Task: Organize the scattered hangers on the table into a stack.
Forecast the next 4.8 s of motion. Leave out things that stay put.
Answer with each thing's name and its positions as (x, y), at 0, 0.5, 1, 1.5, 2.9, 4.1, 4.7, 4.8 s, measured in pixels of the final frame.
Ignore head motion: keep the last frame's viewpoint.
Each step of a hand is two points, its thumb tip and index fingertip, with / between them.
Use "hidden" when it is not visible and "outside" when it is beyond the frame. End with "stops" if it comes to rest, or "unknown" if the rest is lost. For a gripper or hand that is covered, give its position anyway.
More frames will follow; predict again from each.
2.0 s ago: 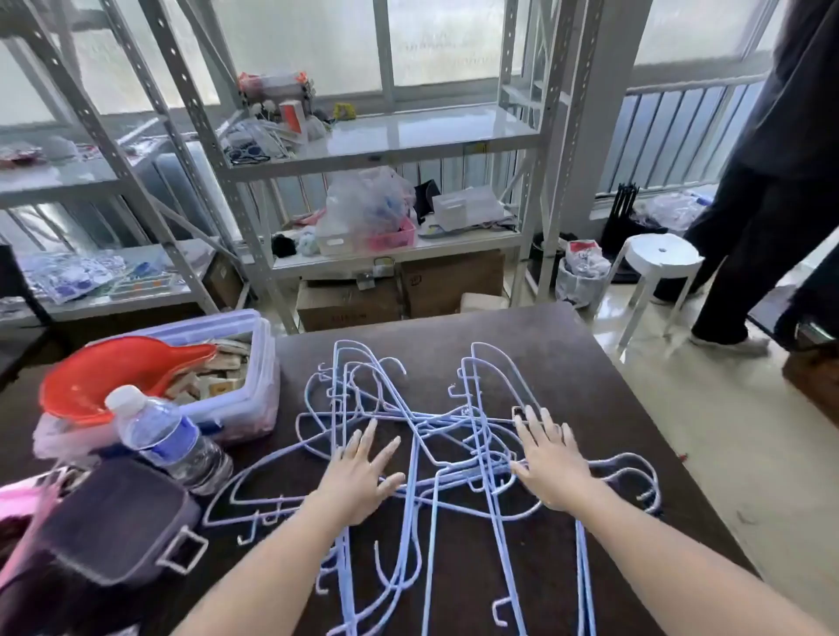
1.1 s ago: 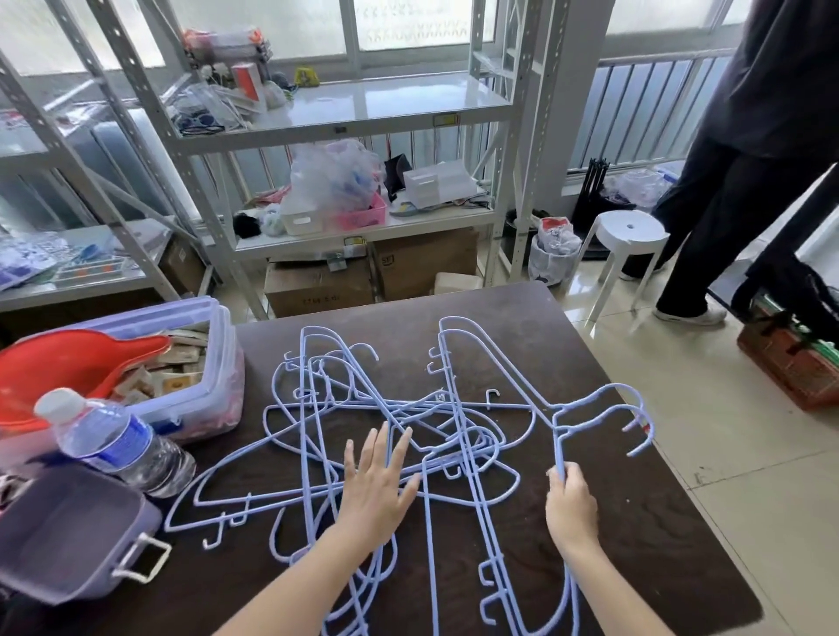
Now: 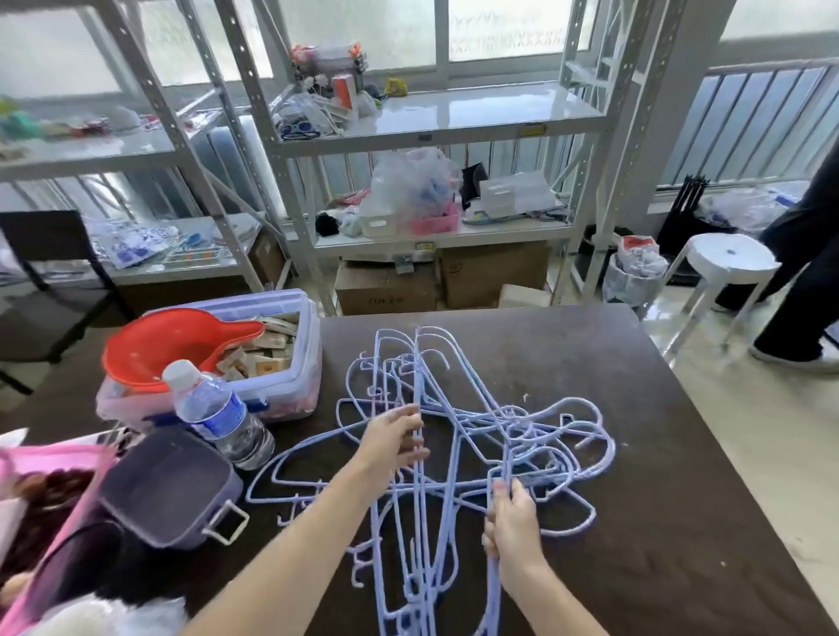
bunch of light blue hangers: (461, 466) (426, 470) (416, 480) (417, 464) (478, 387) (467, 444) (461, 441) (458, 448)
left hand: (419, 415)/(425, 407) (401, 475)/(363, 440) (381, 466)/(368, 449) (386, 457)/(370, 425) (421, 367)/(413, 358) (441, 440)/(422, 425) (428, 374)/(416, 382) (412, 388)/(422, 364)
right hand: (497, 479)/(491, 493) (471, 511)/(479, 519) (463, 513)/(462, 528) (437, 518)/(454, 517) (522, 381)/(546, 378) (512, 413)/(546, 434) (497, 378)/(535, 402) (494, 389)/(527, 409)

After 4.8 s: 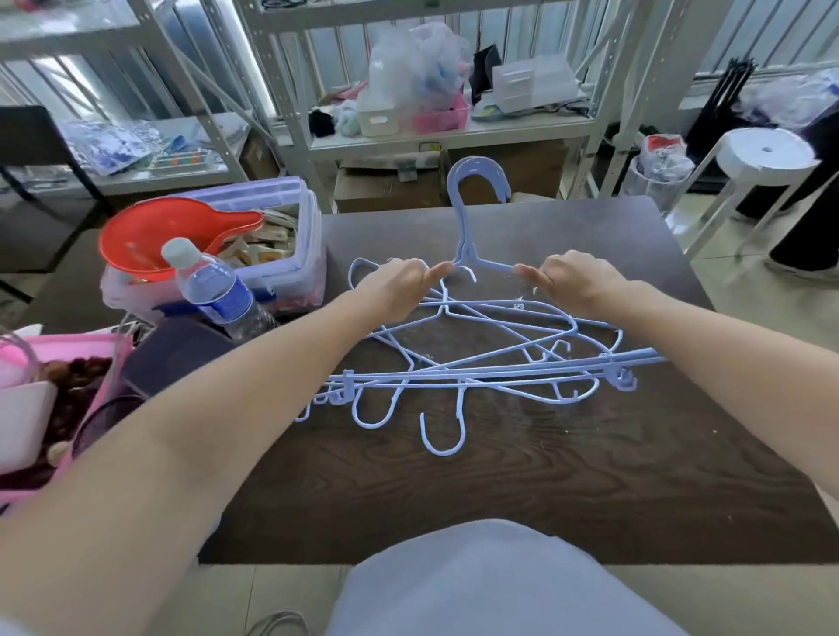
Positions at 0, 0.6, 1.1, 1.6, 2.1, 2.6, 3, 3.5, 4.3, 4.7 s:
bunch of light blue hangers: (472, 321) (487, 327) (500, 363) (497, 376) (499, 388) (506, 414) (507, 416) (510, 416) (494, 435) (480, 444)
light blue plastic hanger: hidden hidden (393, 331) (405, 338) (424, 315) (434, 320) (434, 321) (444, 305) (413, 296) (433, 325)
light blue plastic hanger: hidden hidden (443, 336) (445, 348) (463, 321) (467, 326) (467, 326) (474, 315) (442, 299) (452, 326)
left hand: (423, 269)/(433, 247) (456, 292)/(432, 302) (442, 304)/(431, 324) (365, 336)/(349, 328) (383, 286)/(365, 287) (386, 290)/(370, 294) (389, 286)/(371, 288) (452, 257)/(451, 260) (404, 252)/(391, 266) (453, 269)/(467, 277)
right hand: (509, 266)/(541, 293) (534, 289)/(583, 308) (540, 331)/(574, 352) (552, 349)/(570, 357) (557, 361)/(582, 373) (571, 391)/(585, 391) (567, 410)/(580, 406) (573, 411)/(586, 400) (551, 449)/(584, 427) (552, 443)/(569, 443)

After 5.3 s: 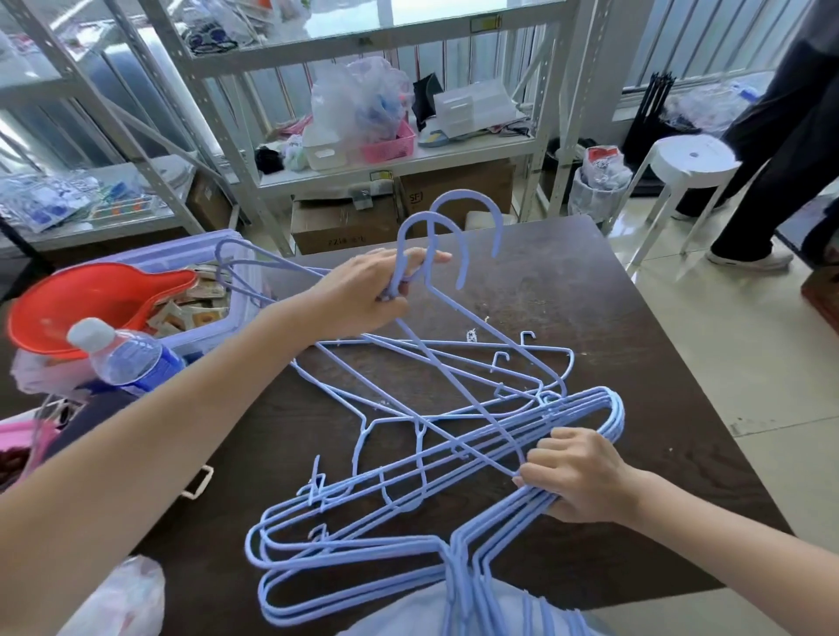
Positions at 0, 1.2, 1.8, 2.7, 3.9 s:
bunch of light blue hangers: (439, 511) (476, 495) (486, 509) (449, 423) (446, 431)
light blue plastic hanger: (374, 334) (358, 389) (382, 281) (426, 408) hidden
light blue plastic hanger: (413, 328) (426, 324) (426, 324) (426, 324) (440, 321)
left hand: (407, 294)/(448, 254) (385, 393)/(389, 385) (381, 250)/(377, 243) (437, 331)/(455, 354) (410, 440)/(403, 445)
right hand: (512, 472)/(529, 476) (562, 462)/(573, 461) (580, 492)/(589, 486) (517, 392)/(500, 348) (522, 345)/(534, 364)

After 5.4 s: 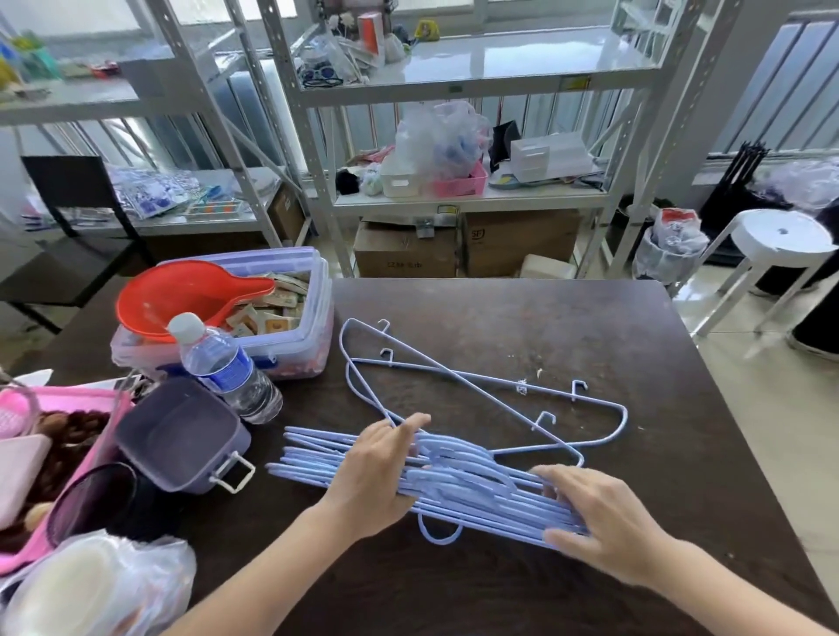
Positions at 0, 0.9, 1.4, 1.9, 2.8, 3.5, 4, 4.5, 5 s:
bunch of light blue hangers: (446, 488) (461, 501) (453, 495) (423, 518) (424, 525) (441, 508) (428, 509) (438, 518) (440, 514)
light blue plastic hanger: (439, 400) (439, 400) (439, 400) (449, 371) (453, 380) (457, 364) (496, 293) (463, 363) (437, 448)
left hand: (408, 480)/(424, 434) (427, 497)/(410, 496) (396, 449)/(383, 463) (399, 462)/(377, 490) (422, 483)/(393, 509) (459, 474)/(436, 477) (425, 461)/(401, 475) (400, 473)/(401, 446) (405, 481)/(415, 457)
right hand: (527, 529)/(527, 486) (512, 441)/(510, 432) (478, 449)/(475, 441) (475, 431)/(497, 445) (429, 431)/(436, 440) (402, 426)/(410, 417) (477, 367)/(479, 370) (438, 409)/(475, 413) (404, 450)/(425, 476)

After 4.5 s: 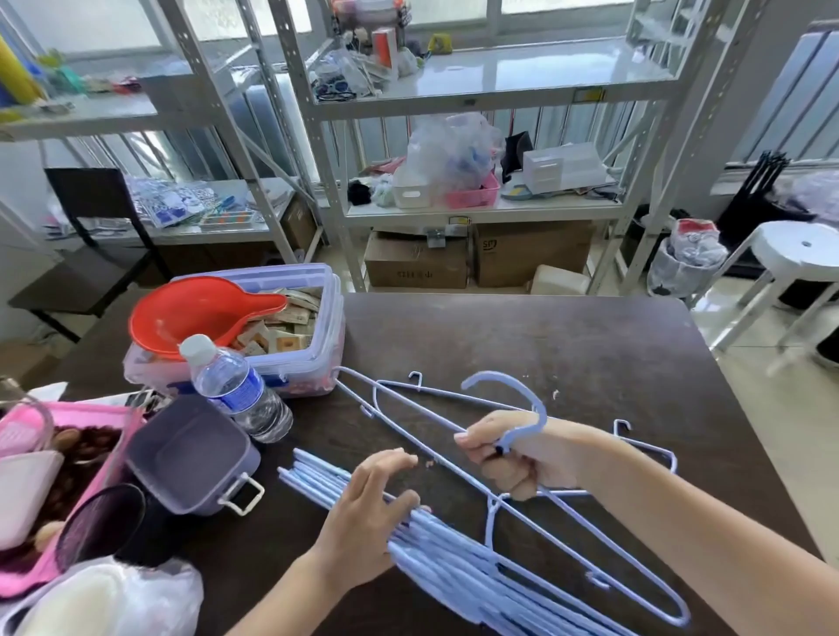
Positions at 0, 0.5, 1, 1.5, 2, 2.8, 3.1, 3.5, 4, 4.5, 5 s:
bunch of light blue hangers: (452, 557) (453, 550) (450, 555) (451, 546) (470, 526) (465, 534) (462, 537) (456, 539) (485, 489) (450, 467) (457, 471)
light blue plastic hanger: (505, 479) (474, 530) (476, 519) (478, 508) (480, 499) (473, 537) (478, 544) (519, 497) (512, 317) (525, 395) (477, 419)
light blue plastic hanger: (514, 446) (514, 446) (531, 452) (500, 410) (488, 485) (481, 506) (486, 515) (529, 467) (524, 306) (547, 385) (514, 435)
left hand: (412, 507)/(414, 479) (416, 513)/(427, 487) (417, 502)/(399, 517) (414, 514)/(416, 491) (425, 505)/(431, 429) (413, 516)/(426, 433) (409, 505)/(431, 462) (403, 493)/(407, 484) (431, 446)/(426, 435) (428, 438)/(409, 376) (385, 464)/(401, 431)
right hand: (453, 441)/(492, 448) (416, 483)/(439, 513) (523, 528)/(530, 497) (504, 366)/(505, 385) (476, 486)/(470, 483) (502, 547)/(493, 526) (507, 537)/(504, 528) (526, 423)/(533, 436) (531, 288)/(523, 307) (490, 367)/(469, 363) (492, 427)/(483, 426)

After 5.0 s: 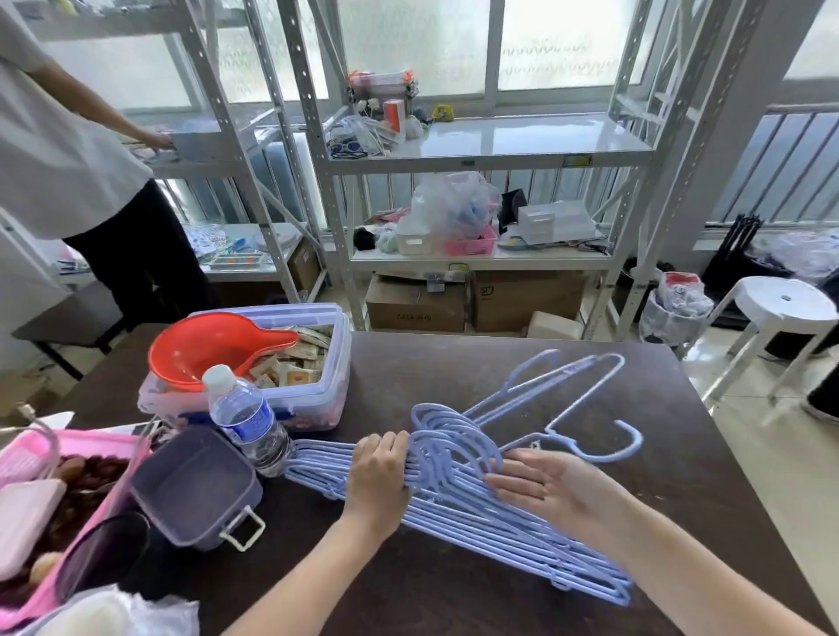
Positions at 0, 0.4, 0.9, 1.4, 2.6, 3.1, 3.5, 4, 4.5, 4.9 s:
bunch of light blue hangers: (459, 505) (458, 516) (458, 519) (457, 516) (459, 525) (459, 518) (457, 522) (458, 514) (458, 509) (461, 501)
light blue plastic hanger: (505, 420) (505, 420) (505, 420) (459, 417) (390, 388) (433, 396) (460, 398) (504, 384) (511, 386) (552, 415)
light blue plastic hanger: (524, 433) (524, 433) (502, 456) (501, 433) (450, 396) (463, 408) (497, 407) (527, 394) (538, 392) (563, 370)
left hand: (389, 497)/(405, 463) (390, 475)/(401, 483) (391, 500)/(403, 484) (408, 507)/(410, 486) (411, 506)/(404, 487) (399, 525)/(408, 488) (406, 516)/(406, 486) (407, 502)/(408, 480) (413, 489)/(409, 476) (404, 487)/(424, 420)
right hand: (494, 456)/(486, 457) (535, 464)/(536, 456) (530, 513)/(537, 502) (553, 478)/(550, 475) (487, 440)/(504, 479) (495, 356)/(505, 360) (579, 442)/(589, 450) (597, 482)/(623, 460) (588, 324)/(598, 339) (554, 311)/(567, 325)

